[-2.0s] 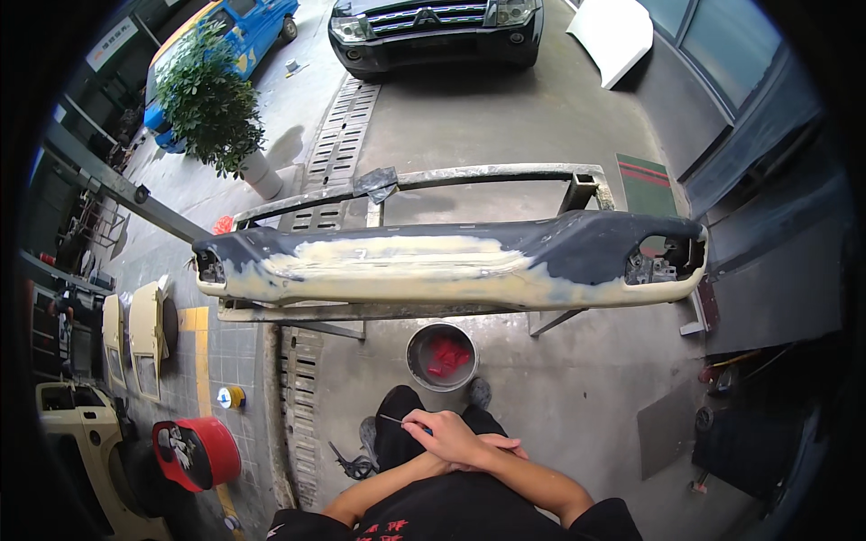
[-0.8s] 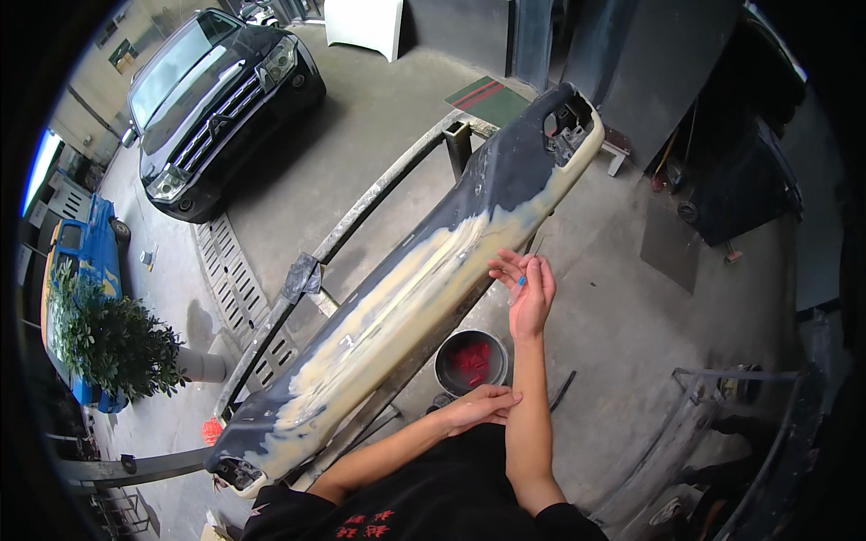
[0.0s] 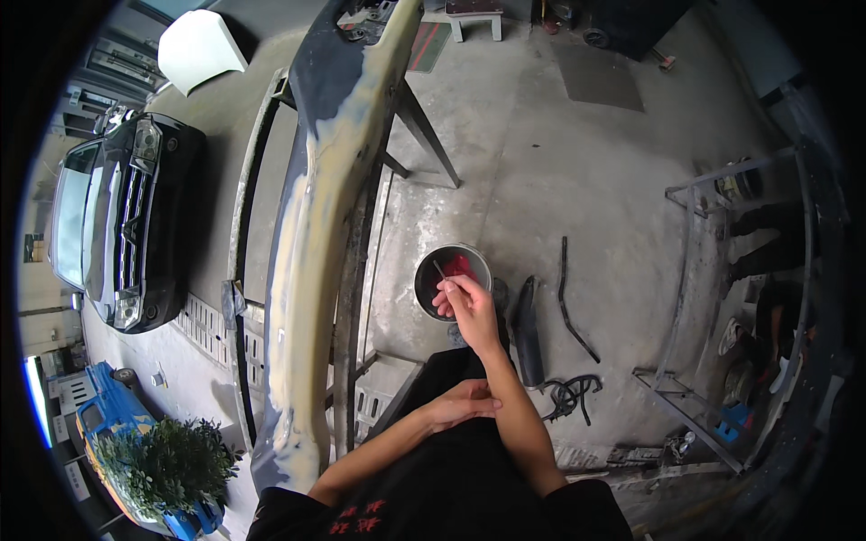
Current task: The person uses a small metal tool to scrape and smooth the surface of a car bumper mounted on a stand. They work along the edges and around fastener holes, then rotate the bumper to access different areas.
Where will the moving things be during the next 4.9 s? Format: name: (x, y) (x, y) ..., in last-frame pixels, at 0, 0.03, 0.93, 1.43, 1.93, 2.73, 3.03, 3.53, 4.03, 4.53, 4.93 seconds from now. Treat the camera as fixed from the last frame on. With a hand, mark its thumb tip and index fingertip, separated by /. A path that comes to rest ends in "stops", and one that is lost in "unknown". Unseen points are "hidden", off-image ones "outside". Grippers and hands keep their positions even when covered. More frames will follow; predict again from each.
small metal scraping tool with blue handle: (444, 279) (437, 284) (377, 294) (377, 302) (374, 285) (363, 242) (353, 242) stops
left hand: (496, 401)/(506, 391) (494, 409)/(503, 398) (431, 412)/(446, 397) (420, 408)/(442, 392) (378, 386)/(426, 383) (344, 247)/(282, 205) stops
right hand: (444, 282)/(434, 286) (442, 291)/(432, 295) (379, 287)/(372, 294) (380, 291)/(373, 298) (375, 276)/(367, 288) (371, 245)/(360, 235) (365, 251)/(355, 234) (361, 246)/(352, 244) (374, 252)/(367, 239) (357, 247)/(359, 259) (375, 258)/(367, 248)

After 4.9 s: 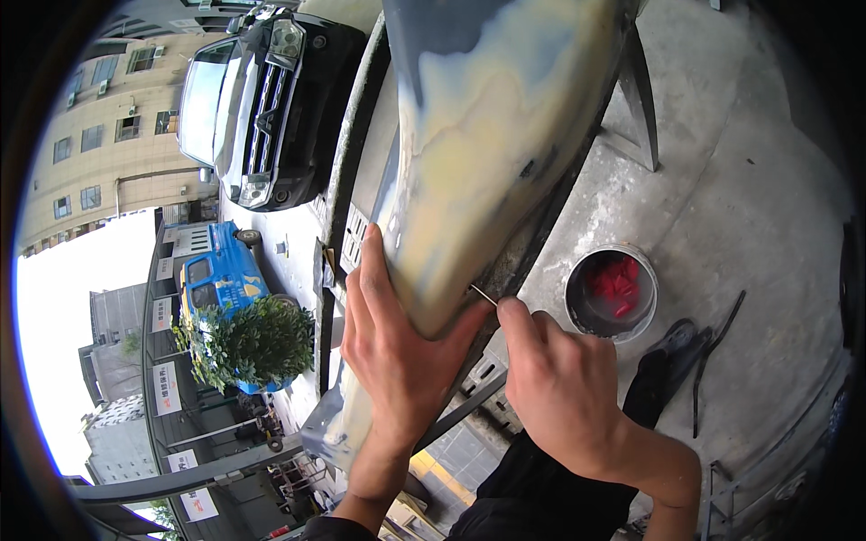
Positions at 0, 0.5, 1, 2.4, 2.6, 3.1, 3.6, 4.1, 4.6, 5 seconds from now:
small metal scraping tool with blue handle: (491, 300) (495, 304) (540, 319) (496, 303) (488, 302) (487, 313) stops
left hand: (470, 299)/(369, 225) (476, 301)/(370, 228) (472, 313)/(364, 241) (481, 306)/(368, 218) (480, 303)/(369, 219) (474, 314)/(368, 226) (478, 314)/(371, 227) (476, 314)/(369, 230) (482, 313)/(373, 224) (483, 310)/(373, 225)
right hand: (524, 338)/(516, 322) (515, 324)/(516, 327) (554, 336)/(543, 354) (518, 322)/(509, 303) (517, 329)/(509, 309) (506, 330)/(503, 329) (507, 335)/(504, 322) (496, 332)/(493, 327) (499, 337)/(498, 333) (496, 316)/(487, 341)

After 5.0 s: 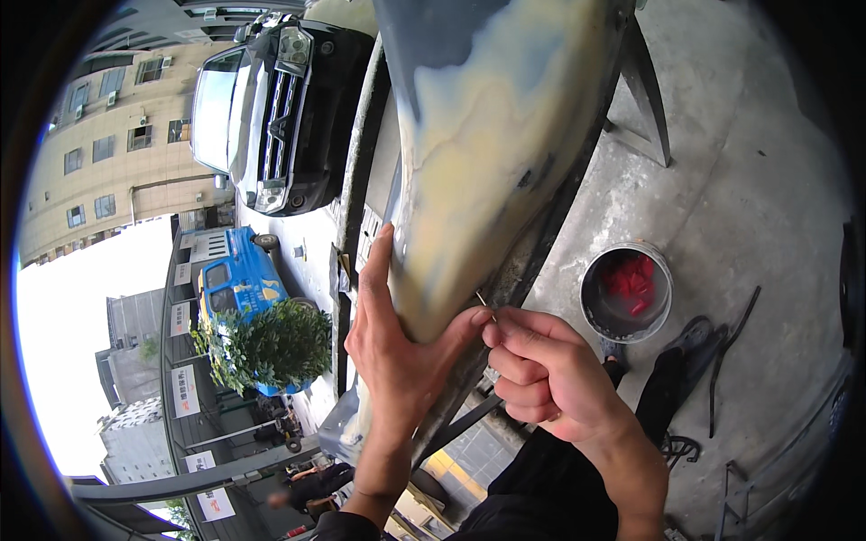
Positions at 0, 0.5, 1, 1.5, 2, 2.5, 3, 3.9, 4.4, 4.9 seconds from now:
small metal scraping tool with blue handle: (491, 314) (491, 311) (494, 309) (499, 303) (597, 251) (504, 309) (509, 311) (504, 311) stops
right hand: (503, 319)/(494, 343) (501, 323)/(498, 346) (507, 328)/(518, 337) (508, 313)/(503, 320) (604, 270)/(588, 291) (521, 328)/(513, 352) (521, 322)/(521, 330) (521, 320)/(514, 343) (511, 312)/(508, 329) (516, 312)/(517, 332)

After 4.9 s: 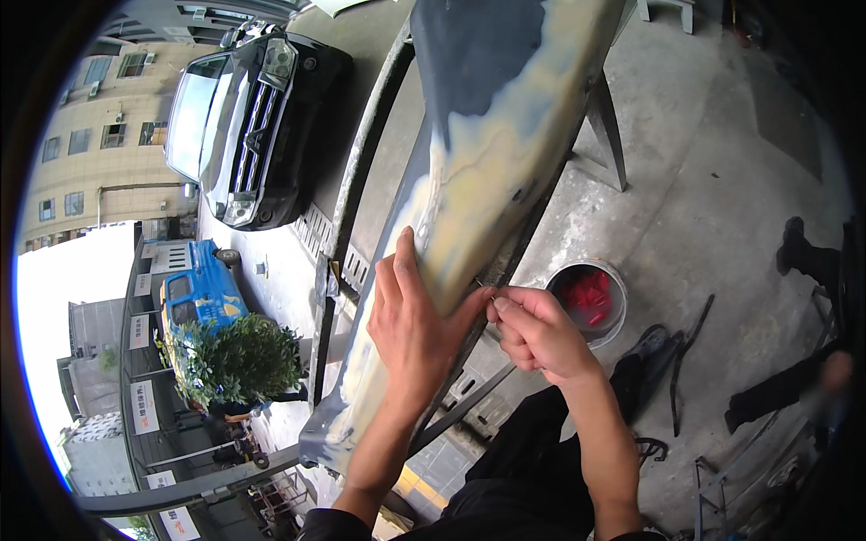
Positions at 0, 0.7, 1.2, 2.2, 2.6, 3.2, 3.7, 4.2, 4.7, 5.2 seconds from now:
small metal scraping tool with blue handle: (490, 295) (607, 361) (591, 426) (410, 428) (403, 429) (399, 425) (416, 432) (402, 428) stops
left hand: (481, 290)/(405, 231) (475, 276)/(415, 224) (418, 376)/(379, 315) (399, 424)/(350, 392) (391, 422)/(350, 393) (388, 418)/(349, 396) (391, 421)/(351, 395) (388, 418)/(350, 392) stops
right hand: (500, 300)/(502, 316) (612, 373)/(609, 365) (586, 439)/(581, 433) (414, 439)/(410, 424) (412, 441)/(407, 424) (405, 440)/(402, 423) (421, 442)/(420, 441) (405, 435)/(405, 436) (408, 435)/(408, 441) (406, 433)/(404, 445)

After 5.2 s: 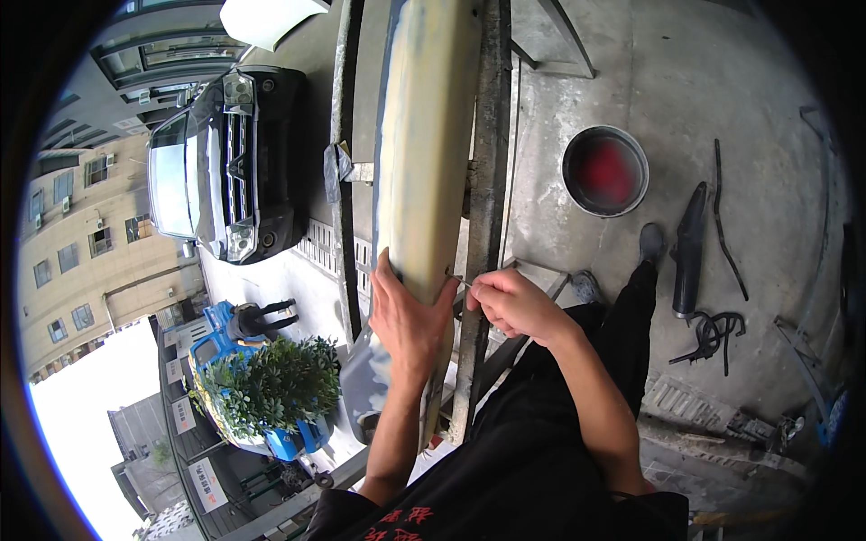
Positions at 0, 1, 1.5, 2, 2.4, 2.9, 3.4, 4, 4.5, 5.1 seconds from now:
left hand: (452, 282)/(385, 249) (455, 282)/(382, 229) (457, 270)/(384, 234) (452, 267)/(380, 230) stops
right hand: (475, 291)/(477, 312) (481, 286)/(491, 299) (488, 289)/(492, 289) (488, 284)/(489, 279) (495, 282)/(492, 276) (482, 286)/(480, 303) (483, 287)/(474, 300) (488, 277)/(470, 282) (487, 290)/(492, 289) (490, 295)/(497, 296)

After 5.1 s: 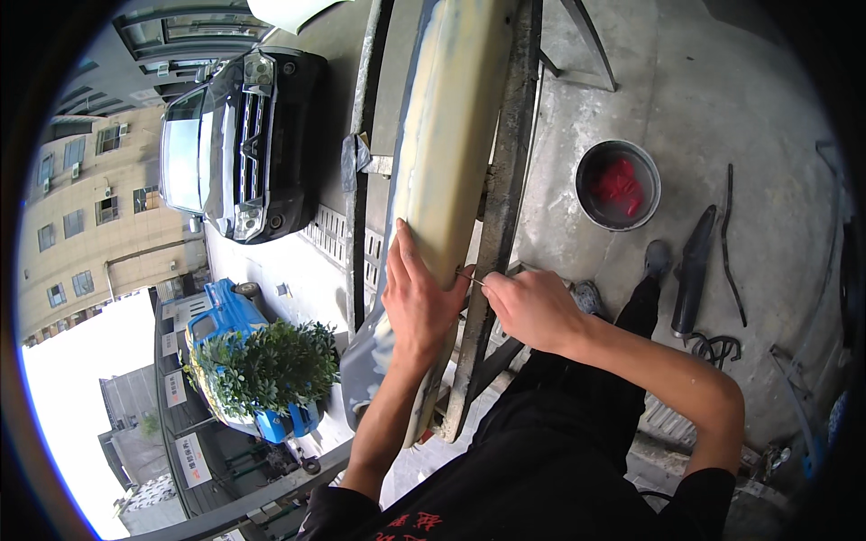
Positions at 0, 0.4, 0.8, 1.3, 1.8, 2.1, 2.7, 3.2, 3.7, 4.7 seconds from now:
small metal scraping tool with blue handle: (479, 283) (477, 276) (483, 279) (489, 273) (491, 285) (483, 272) (479, 273) (481, 275) (573, 280) (569, 374)
left hand: (464, 270)/(397, 220) (465, 271)/(401, 219) (465, 272)/(404, 217) (470, 269)/(402, 216) (468, 273)/(404, 217) (465, 269)/(402, 218) (462, 274)/(401, 220) (463, 276)/(404, 217) (461, 259)/(406, 215) (432, 392)/(394, 391)
right hand: (498, 296)/(504, 297) (513, 298)/(500, 275) (498, 285)/(499, 279) (507, 282)/(501, 273) (500, 293)/(508, 299) (507, 290)/(501, 277) (485, 278)/(489, 302) (488, 279)/(491, 302) (578, 287)/(573, 307) (577, 386)/(565, 386)

